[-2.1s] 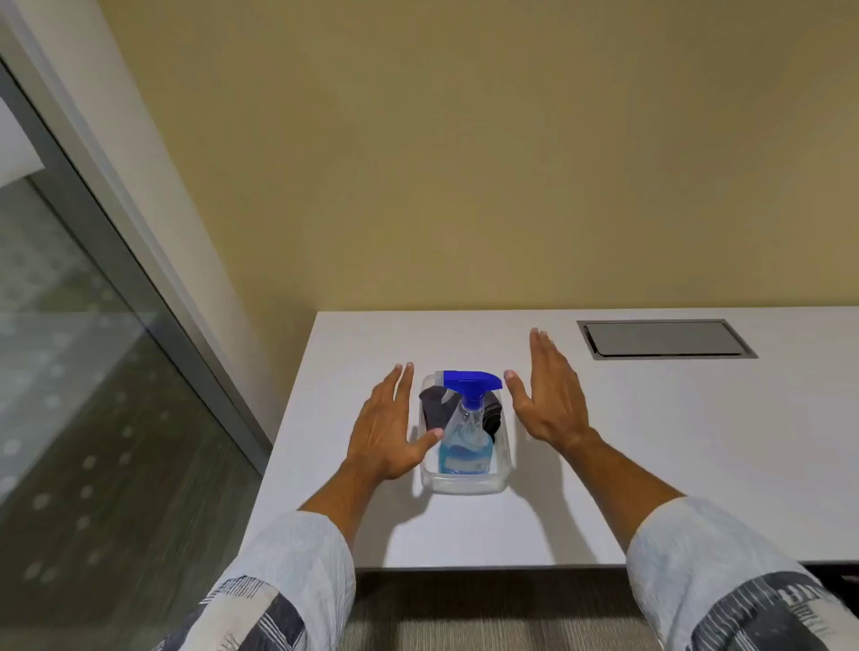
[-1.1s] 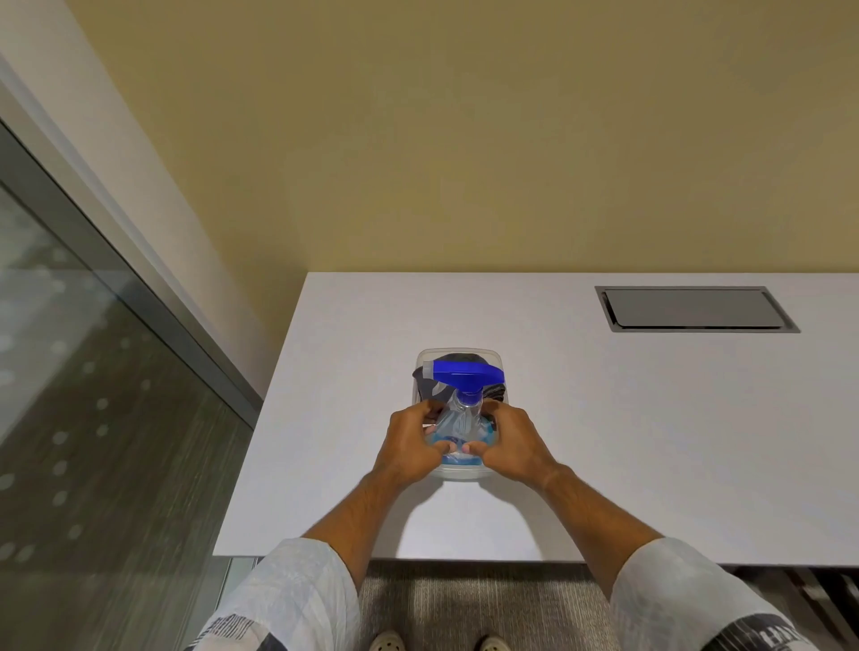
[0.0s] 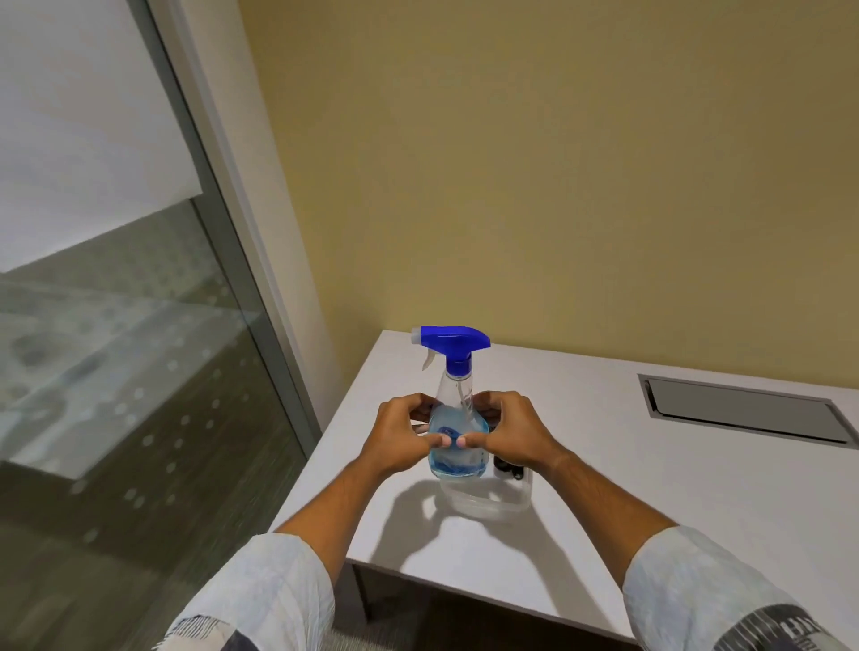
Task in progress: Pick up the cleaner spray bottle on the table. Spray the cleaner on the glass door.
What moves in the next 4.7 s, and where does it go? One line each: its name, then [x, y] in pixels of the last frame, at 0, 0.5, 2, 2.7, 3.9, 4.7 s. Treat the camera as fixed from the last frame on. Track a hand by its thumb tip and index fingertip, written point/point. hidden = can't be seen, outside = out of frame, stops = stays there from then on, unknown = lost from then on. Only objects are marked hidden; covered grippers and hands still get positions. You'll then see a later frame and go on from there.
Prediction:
spray bottle with blue trigger head: [458, 408] [346, 444] hidden hidden hidden hidden
left hand: [450, 437]/[438, 407] [348, 477]/[335, 442] unknown
right hand: [454, 444]/[464, 406] [352, 481]/[364, 436] unknown

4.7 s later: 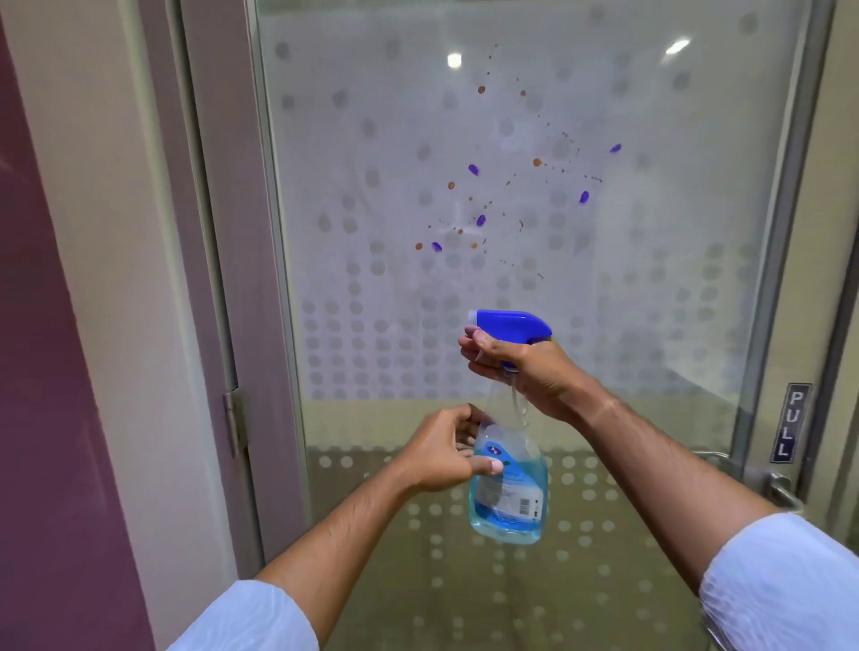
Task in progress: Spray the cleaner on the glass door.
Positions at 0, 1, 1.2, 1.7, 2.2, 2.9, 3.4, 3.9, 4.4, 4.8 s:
spray bottle with blue trigger head: [507, 432] [497, 226] [489, 202] [505, 196] [588, 212] [641, 305] [791, 405] outside outside outside
left hand: [502, 468]/[494, 426] [403, 195]/[351, 110] [400, 183]/[346, 99] [400, 191]/[348, 108] [437, 196]/[388, 115] [524, 267]/[478, 187] [703, 355]/[648, 255] outside outside outside
right hand: [473, 338]/[467, 336] [465, 108]/[466, 109] [461, 96]/[462, 85] [504, 77]/[498, 79] [578, 94]/[583, 93] [632, 197]/[648, 184] [770, 280]/[788, 267] outside outside outside

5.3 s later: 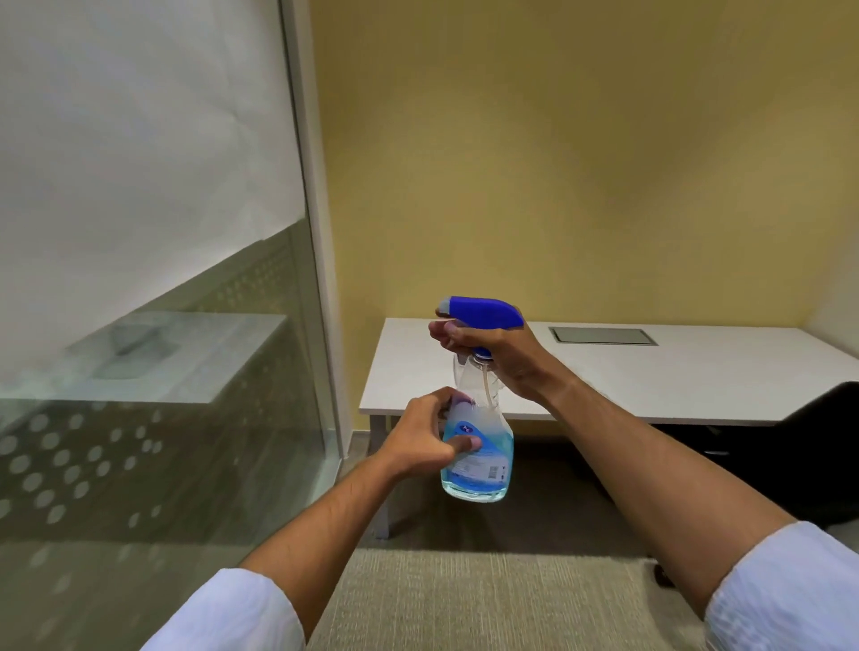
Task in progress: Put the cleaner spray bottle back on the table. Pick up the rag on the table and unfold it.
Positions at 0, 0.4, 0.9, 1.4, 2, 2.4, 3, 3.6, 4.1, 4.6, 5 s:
spray bottle with blue trigger head: [478, 408] [512, 355] [555, 328] [571, 319] [551, 330] [540, 342] stops
left hand: [483, 438]/[471, 404] [517, 376]/[506, 353] [558, 345]/[548, 328] [572, 329]/[558, 321] [547, 341]/[540, 330] [538, 351]/[530, 342] [530, 355]/[522, 347] [536, 356]/[519, 334] [540, 352]/[512, 329] [513, 345]/[485, 325] [478, 345]/[461, 324]
right hand: [447, 328]/[445, 316] [520, 348]/[513, 332] [565, 349]/[560, 336] [574, 335]/[573, 326] [554, 342]/[553, 333] [545, 353]/[543, 344] [539, 357]/[538, 348] [538, 350]/[545, 338] [531, 356]/[546, 342] [504, 354]/[512, 334] [484, 340]/[495, 328]

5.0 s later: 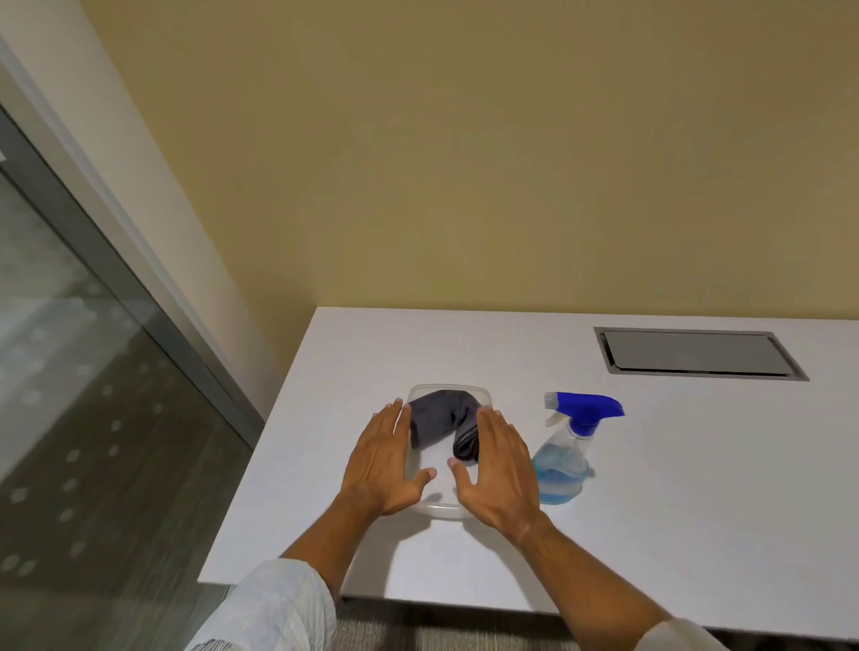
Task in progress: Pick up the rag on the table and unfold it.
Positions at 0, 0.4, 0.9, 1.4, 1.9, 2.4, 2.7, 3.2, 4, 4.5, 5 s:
dark grey rag: [447, 417] [450, 414] [454, 418] [450, 408] [443, 366] [438, 342] [467, 346] [477, 360] [481, 350] [478, 341] [466, 346]
left hand: [437, 463]/[406, 398] [420, 423]/[413, 398] [419, 410]/[422, 401] [418, 400]/[421, 394] [392, 344]/[409, 338] [402, 289]/[430, 275] [442, 294]/[470, 280] [459, 301]/[488, 294] [478, 306]/[481, 256] [462, 304]/[443, 277] [445, 287]/[431, 267]
right hand: [451, 455]/[481, 407] [473, 419]/[481, 403] [474, 412]/[479, 411] [468, 400]/[473, 407] [466, 372]/[471, 376] [470, 338]/[470, 342] [477, 287]/[461, 238] [489, 311]/[479, 278] [512, 291]/[504, 282] [533, 287]/[528, 280] [521, 319]/[519, 312]

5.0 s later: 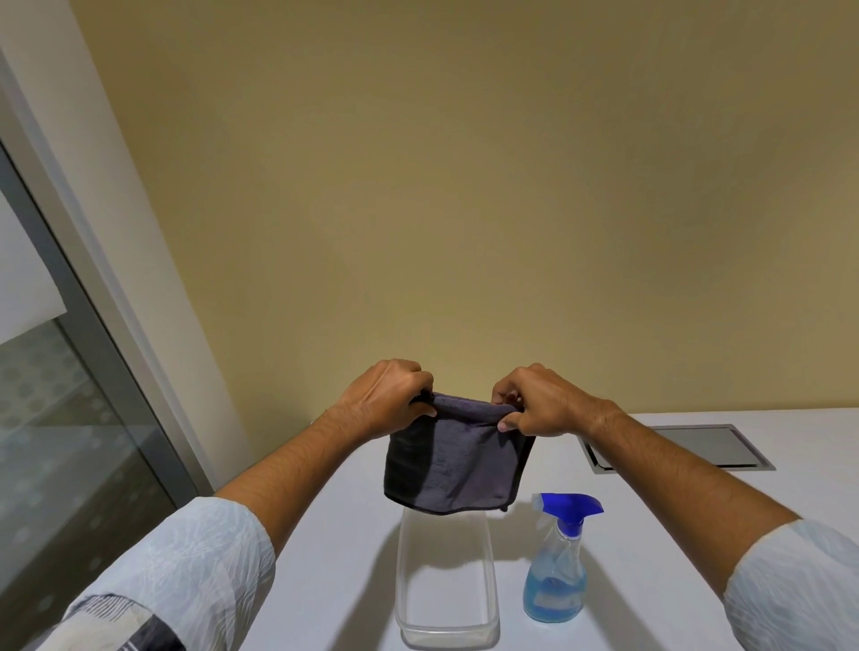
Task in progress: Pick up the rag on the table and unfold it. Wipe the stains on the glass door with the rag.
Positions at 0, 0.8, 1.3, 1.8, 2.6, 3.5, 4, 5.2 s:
dark grey rag: [456, 454] [451, 450] [447, 442] [431, 430] [406, 428] [314, 619] hidden hidden
left hand: [436, 403]/[423, 386] [415, 403]/[409, 387] [399, 404]/[397, 387] [380, 387]/[379, 374] [353, 381]/[347, 366] [147, 604]/[123, 590] unknown
right hand: [501, 427]/[498, 421] [496, 405]/[488, 401] [500, 386]/[488, 383] [484, 367]/[479, 368] [453, 373]/[451, 364] [361, 471]/[358, 456] outside unknown

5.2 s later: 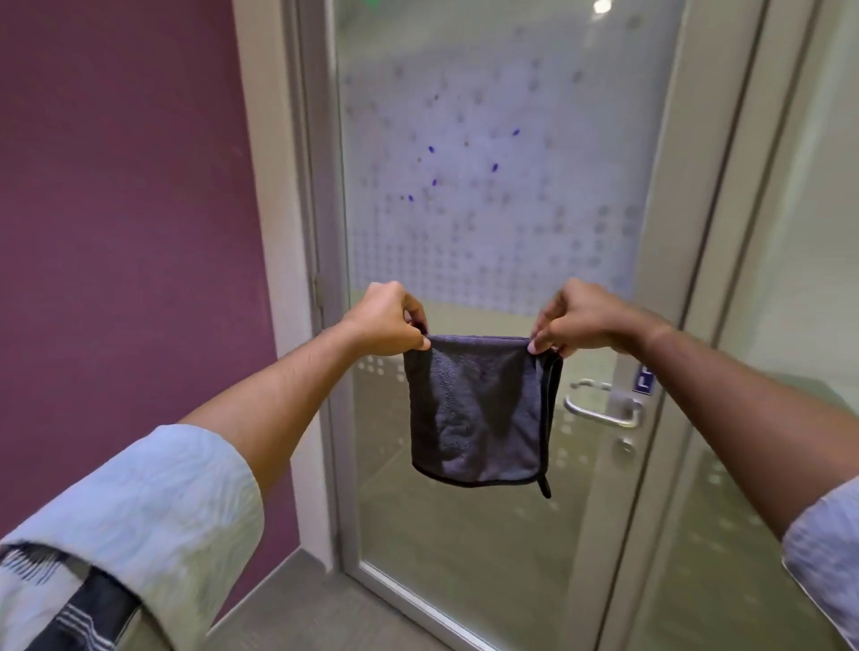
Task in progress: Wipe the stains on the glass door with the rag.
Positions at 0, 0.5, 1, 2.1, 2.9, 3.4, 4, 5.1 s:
dark grey rag: [481, 409] [425, 329] [406, 285] [424, 182] [417, 183] [424, 184] [436, 190] [483, 131]
left hand: [423, 338]/[423, 333] [383, 282]/[380, 277] [372, 241]/[369, 237] [394, 139]/[395, 132] [393, 139]/[383, 116] [377, 146]/[362, 115] [379, 152]/[363, 118] [386, 145]/[369, 108]
right hand: [531, 346]/[532, 341] [461, 283]/[463, 278] [436, 241]/[439, 238] [448, 132]/[443, 130] [384, 172]/[421, 136] [404, 173]/[420, 144] [421, 178]/[429, 147] [460, 98]/[477, 72]

